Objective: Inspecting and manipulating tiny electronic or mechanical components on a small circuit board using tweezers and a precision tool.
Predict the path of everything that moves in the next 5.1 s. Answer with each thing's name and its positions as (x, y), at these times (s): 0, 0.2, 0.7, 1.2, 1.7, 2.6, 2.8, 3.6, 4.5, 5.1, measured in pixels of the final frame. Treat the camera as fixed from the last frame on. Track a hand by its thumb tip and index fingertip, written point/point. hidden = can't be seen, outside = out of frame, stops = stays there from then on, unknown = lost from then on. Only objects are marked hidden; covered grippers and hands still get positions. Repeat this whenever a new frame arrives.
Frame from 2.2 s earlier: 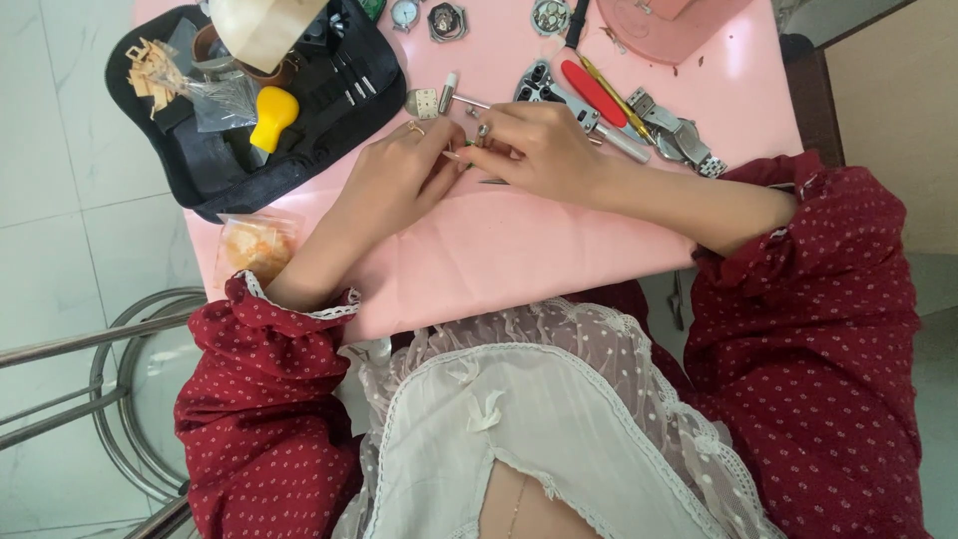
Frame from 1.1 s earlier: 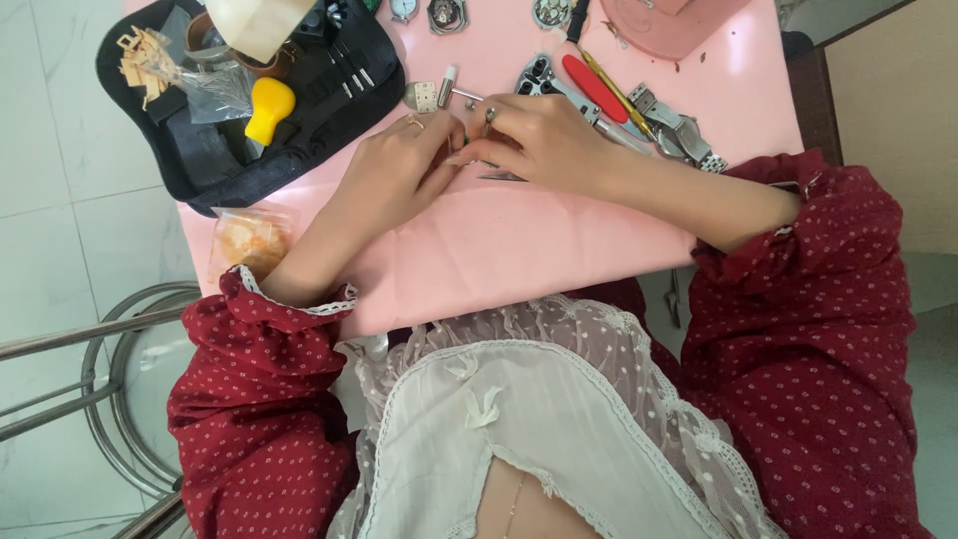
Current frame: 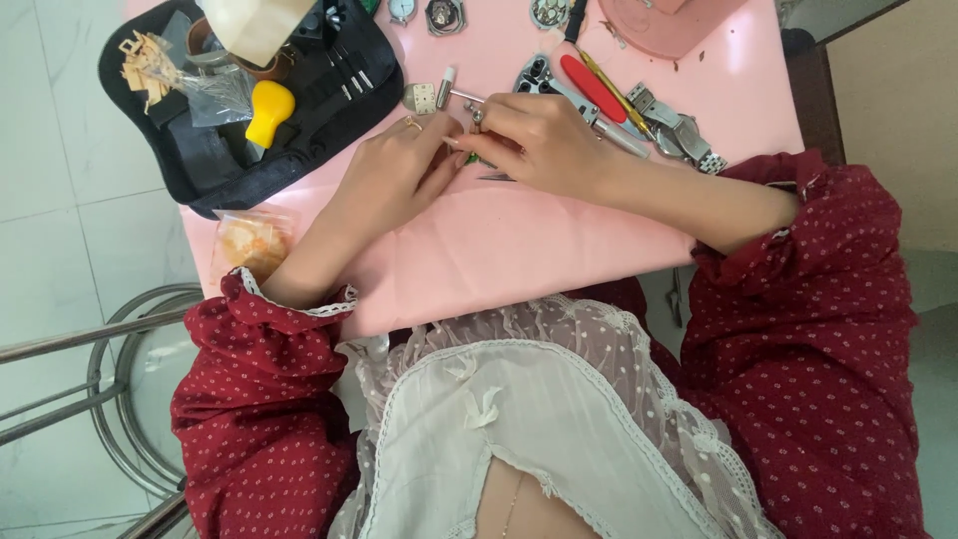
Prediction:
right hand: (460, 143)/(505, 143) (469, 145)/(485, 135) (461, 143)/(491, 142) (470, 139)/(482, 132) (466, 139)/(486, 137) (462, 151)/(481, 143) stops

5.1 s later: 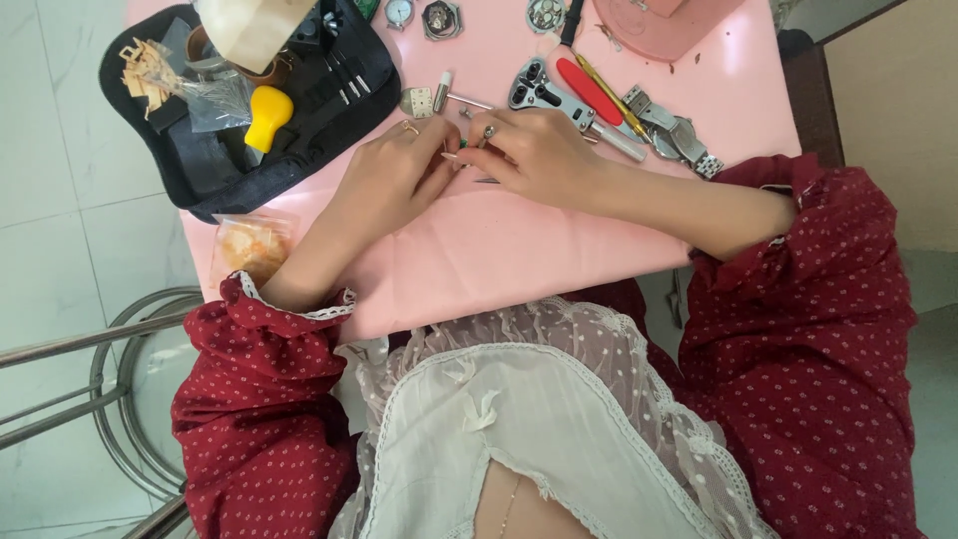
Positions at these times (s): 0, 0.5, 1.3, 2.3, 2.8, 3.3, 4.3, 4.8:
metal tweezers: (488, 181) (488, 181) (488, 181) (488, 181) (488, 181) (488, 181) (488, 181) (534, 176)
small precision screwdriver: (486, 136) (493, 120) (494, 115) (497, 121) (494, 126) (494, 126) (529, 83) (531, 174)
right hand: (464, 150)/(473, 142) (460, 146)/(480, 141) (466, 143)/(477, 134) (464, 148)/(483, 145) (468, 153)/(479, 144) (467, 154)/(482, 150) (514, 74)/(526, 93) (519, 193)/(527, 168)

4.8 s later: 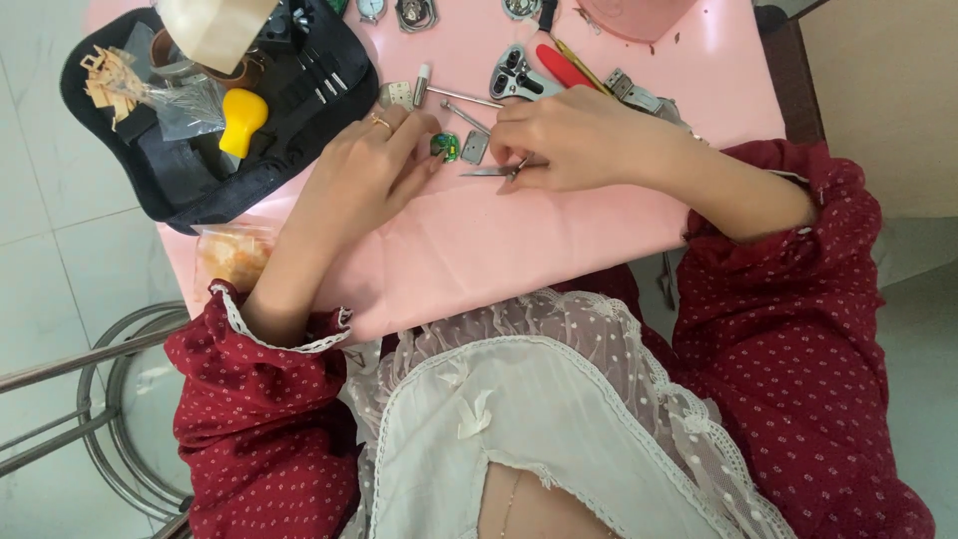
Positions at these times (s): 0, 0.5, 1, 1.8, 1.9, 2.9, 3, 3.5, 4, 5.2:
metal tweezers: (521, 169) (523, 170) (510, 138) (525, 133) stops
small precision screwdriver: (518, 168) (517, 170) (504, 138) (522, 133) (522, 132) (513, 134) (513, 134) (513, 134) (513, 133) (511, 141)
right hand: (507, 187)/(513, 161) (523, 178)/(508, 163) (506, 139)/(484, 138) (499, 143)/(544, 143) (502, 145)/(549, 145) (492, 144)/(541, 145) (492, 144)/(540, 144) (498, 143)/(541, 145) (501, 140)/(525, 145) (500, 146)/(521, 146)

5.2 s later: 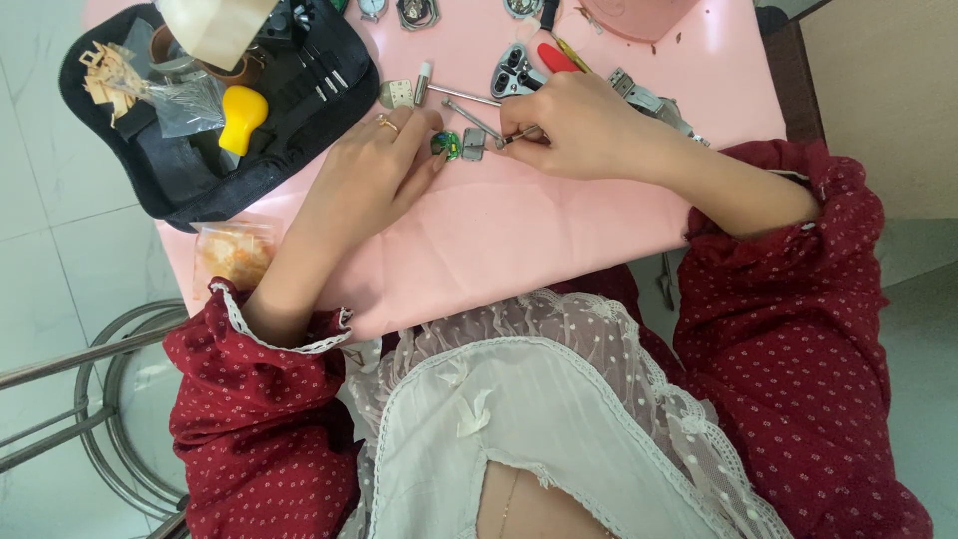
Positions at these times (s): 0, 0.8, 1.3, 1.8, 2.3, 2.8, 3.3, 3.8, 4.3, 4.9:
metal tweezers: (521, 136) (521, 144) (518, 142) (518, 141) (518, 139) (508, 130) (505, 135) (503, 135) stops
left hand: (437, 160)/(431, 135) (437, 157)/(433, 132) (436, 158)/(431, 134) (437, 158)/(432, 134) (436, 159)/(433, 132) (437, 157)/(433, 133) (435, 158)/(434, 134) (436, 158)/(433, 134) (433, 156)/(453, 130) (433, 156)/(453, 130)
right hand: (500, 144)/(522, 145) (513, 148)/(520, 151) (512, 145)/(522, 146) (511, 142)/(522, 143) (516, 140)/(524, 141) (511, 126)/(509, 127) (510, 132)/(519, 131) stops

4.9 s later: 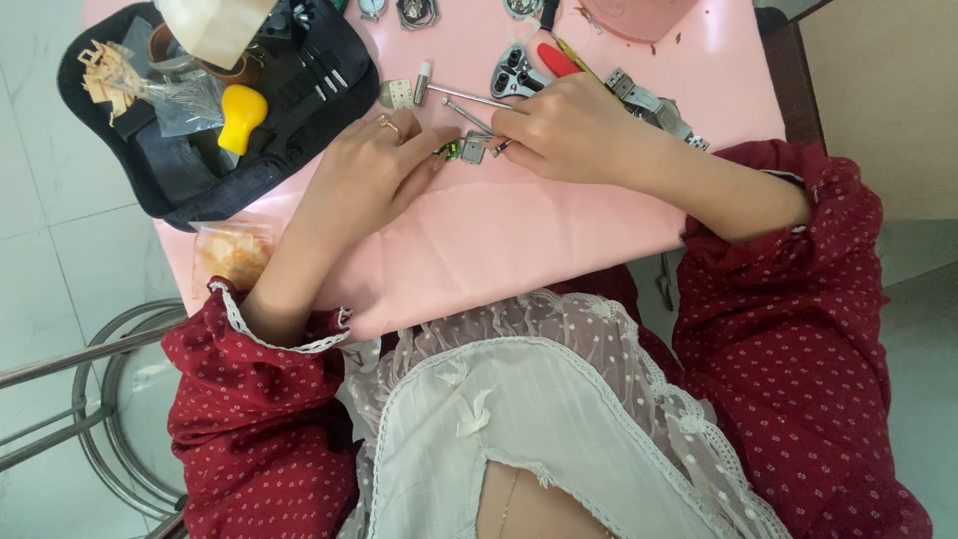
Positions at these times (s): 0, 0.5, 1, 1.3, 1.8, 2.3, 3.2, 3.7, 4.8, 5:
metal tweezers: (495, 136) (495, 136) (512, 136) (526, 118) stops
small precision screwdriver: (500, 147) (500, 148) (510, 139) (525, 116) stops
right hand: (502, 134)/(522, 131) (499, 135)/(524, 132) (511, 134)/(527, 129) (526, 117)/(530, 114) (523, 114)/(529, 110) (521, 115)/(528, 111) stops

